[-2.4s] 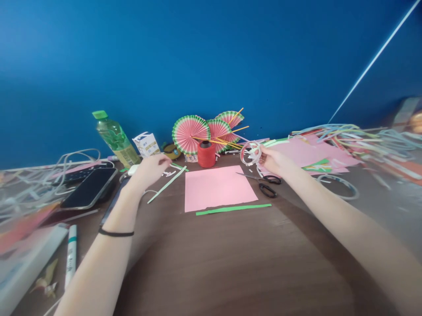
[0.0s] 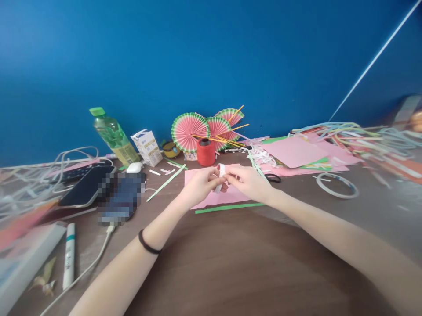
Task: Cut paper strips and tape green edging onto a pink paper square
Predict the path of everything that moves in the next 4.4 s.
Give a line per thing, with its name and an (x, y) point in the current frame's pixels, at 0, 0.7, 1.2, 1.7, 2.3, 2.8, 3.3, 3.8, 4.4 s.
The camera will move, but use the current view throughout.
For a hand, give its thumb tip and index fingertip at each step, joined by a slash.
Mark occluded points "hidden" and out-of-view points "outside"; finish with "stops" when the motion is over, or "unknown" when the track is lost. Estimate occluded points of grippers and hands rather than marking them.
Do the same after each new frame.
left hand: (227, 178)/(227, 181) (215, 172)/(220, 165) (210, 167)/(217, 161) (212, 170)/(210, 161) (220, 176)/(214, 181) (217, 178)/(218, 181) (218, 183)/(223, 178) (217, 181)/(220, 181) (219, 184)/(221, 183)
right hand: (226, 176)/(226, 185) (254, 156)/(249, 159) (235, 167)/(229, 167) (226, 176)/(220, 177) (230, 167)/(225, 170) (252, 144)/(249, 150) (241, 162)/(231, 158) (229, 172)/(220, 168) (228, 172)/(228, 174)

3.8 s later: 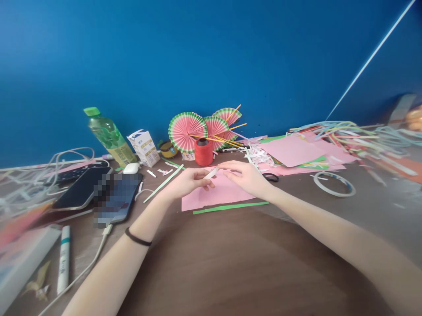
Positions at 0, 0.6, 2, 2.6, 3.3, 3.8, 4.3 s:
white double-sided tape roll: (212, 174) (213, 178) (210, 175) (202, 169) (179, 176) stops
short piece of white tape: hidden hidden hidden (215, 173) (211, 193) (213, 194) (218, 198)
left hand: (214, 182)/(217, 181) (216, 185)/(218, 183) (207, 176)/(217, 179) (197, 172)/(202, 178) (200, 203)/(199, 202) (191, 209)/(198, 207) (211, 195)/(213, 198)
right hand: (226, 173)/(216, 168) (225, 172)/(224, 174) (227, 173)/(229, 175) (225, 170)/(228, 172) (215, 186)/(221, 186) (216, 188)/(222, 189) (223, 198)/(229, 194)

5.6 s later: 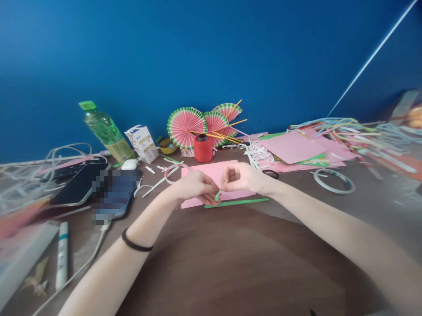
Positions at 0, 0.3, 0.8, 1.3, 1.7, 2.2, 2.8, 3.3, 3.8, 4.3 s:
left hand: (222, 191)/(221, 197) (216, 192)/(216, 195) (221, 193)/(220, 197) (223, 192)/(220, 197) (225, 191)/(220, 197) (223, 190)/(221, 196) (219, 198)/(218, 196) (219, 199)/(218, 198) (216, 188)/(224, 193) (207, 182)/(208, 186)
right hand: (221, 191)/(226, 183) (222, 198)/(227, 187) (220, 196)/(225, 187) (220, 194)/(225, 186) (219, 193)/(224, 186) (219, 191)/(224, 186) (220, 185)/(223, 184) (221, 182)/(224, 182) (222, 179)/(226, 179) (221, 176)/(215, 174)

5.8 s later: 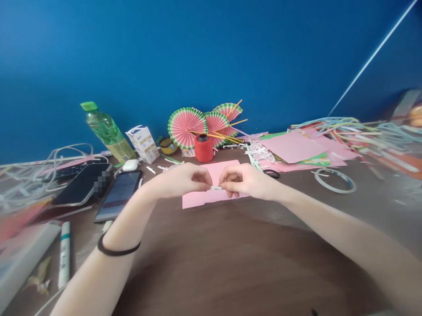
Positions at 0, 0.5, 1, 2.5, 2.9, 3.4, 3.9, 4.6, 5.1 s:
bright green paper strip: (221, 188) (222, 189) (223, 189) (244, 198) (239, 199) (242, 198) (221, 187) (226, 194) (225, 202)
short piece of white tape: (216, 188) (218, 188) (219, 188) (218, 185) (217, 184) (212, 177) (215, 186) (209, 195) (201, 205)
left hand: (207, 188)/(209, 190) (211, 188)/(212, 191) (210, 187)/(212, 191) (212, 179)/(212, 184) (213, 178)/(211, 183) (214, 179)/(212, 184) (209, 185)/(211, 189) (203, 195)/(204, 200) (199, 193)/(199, 197)
right hand: (222, 187)/(222, 187) (224, 188)/(223, 189) (223, 189)/(223, 189) (223, 187)/(220, 187) (224, 190)/(220, 185) (217, 188)/(219, 190) (219, 186)/(222, 192) (224, 192)/(227, 197) (230, 200)/(234, 203)

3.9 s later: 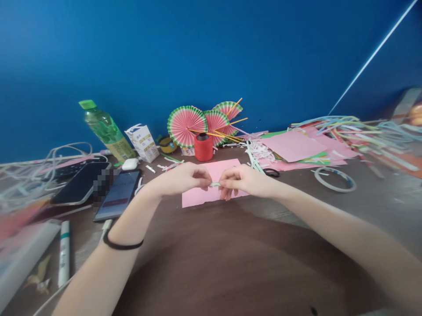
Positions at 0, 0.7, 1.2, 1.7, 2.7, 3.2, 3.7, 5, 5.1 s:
white double-sided tape roll: (177, 169) (177, 169) (177, 169) (178, 171) (218, 165) (213, 162) (211, 160) (214, 158) (213, 157)
bright green paper strip: (220, 185) (226, 193) (224, 201) (220, 205) (225, 205) stops
short piece of white tape: (214, 184) (208, 194) (200, 204) (193, 204) (195, 204) (195, 204) (195, 204) hidden hidden
left hand: (209, 184)/(210, 188) (202, 193)/(203, 199) (198, 191)/(198, 195) (181, 182)/(178, 183) (217, 179)/(221, 163) (220, 169)/(216, 164) (217, 170)/(214, 163) (222, 172)/(217, 169) (222, 170)/(217, 168)
right hand: (219, 185)/(221, 191) (224, 191)/(226, 196) (230, 198)/(234, 202) (219, 203)/(221, 202) (222, 171)/(215, 154) (224, 173)/(214, 161) (224, 173)/(216, 166) (227, 168)/(226, 171) (226, 167)/(225, 168)

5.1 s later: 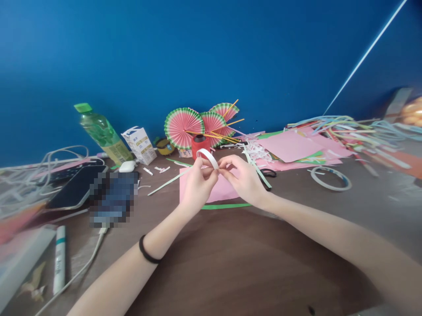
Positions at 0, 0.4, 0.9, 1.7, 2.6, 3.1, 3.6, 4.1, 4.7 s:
left hand: (219, 172)/(214, 171) (220, 174)/(214, 173) (217, 172)/(212, 169) (220, 174)/(213, 171) (218, 174)/(213, 167) (218, 172)/(214, 164) (218, 172)/(210, 161) (217, 173)/(212, 158) (217, 175)/(211, 154)
right hand: (222, 170)/(222, 170) (221, 171)/(222, 172) (222, 172)/(220, 175) (221, 173)/(220, 175) (219, 174)/(218, 173) (220, 175)/(216, 176) (217, 175)/(218, 176) stops

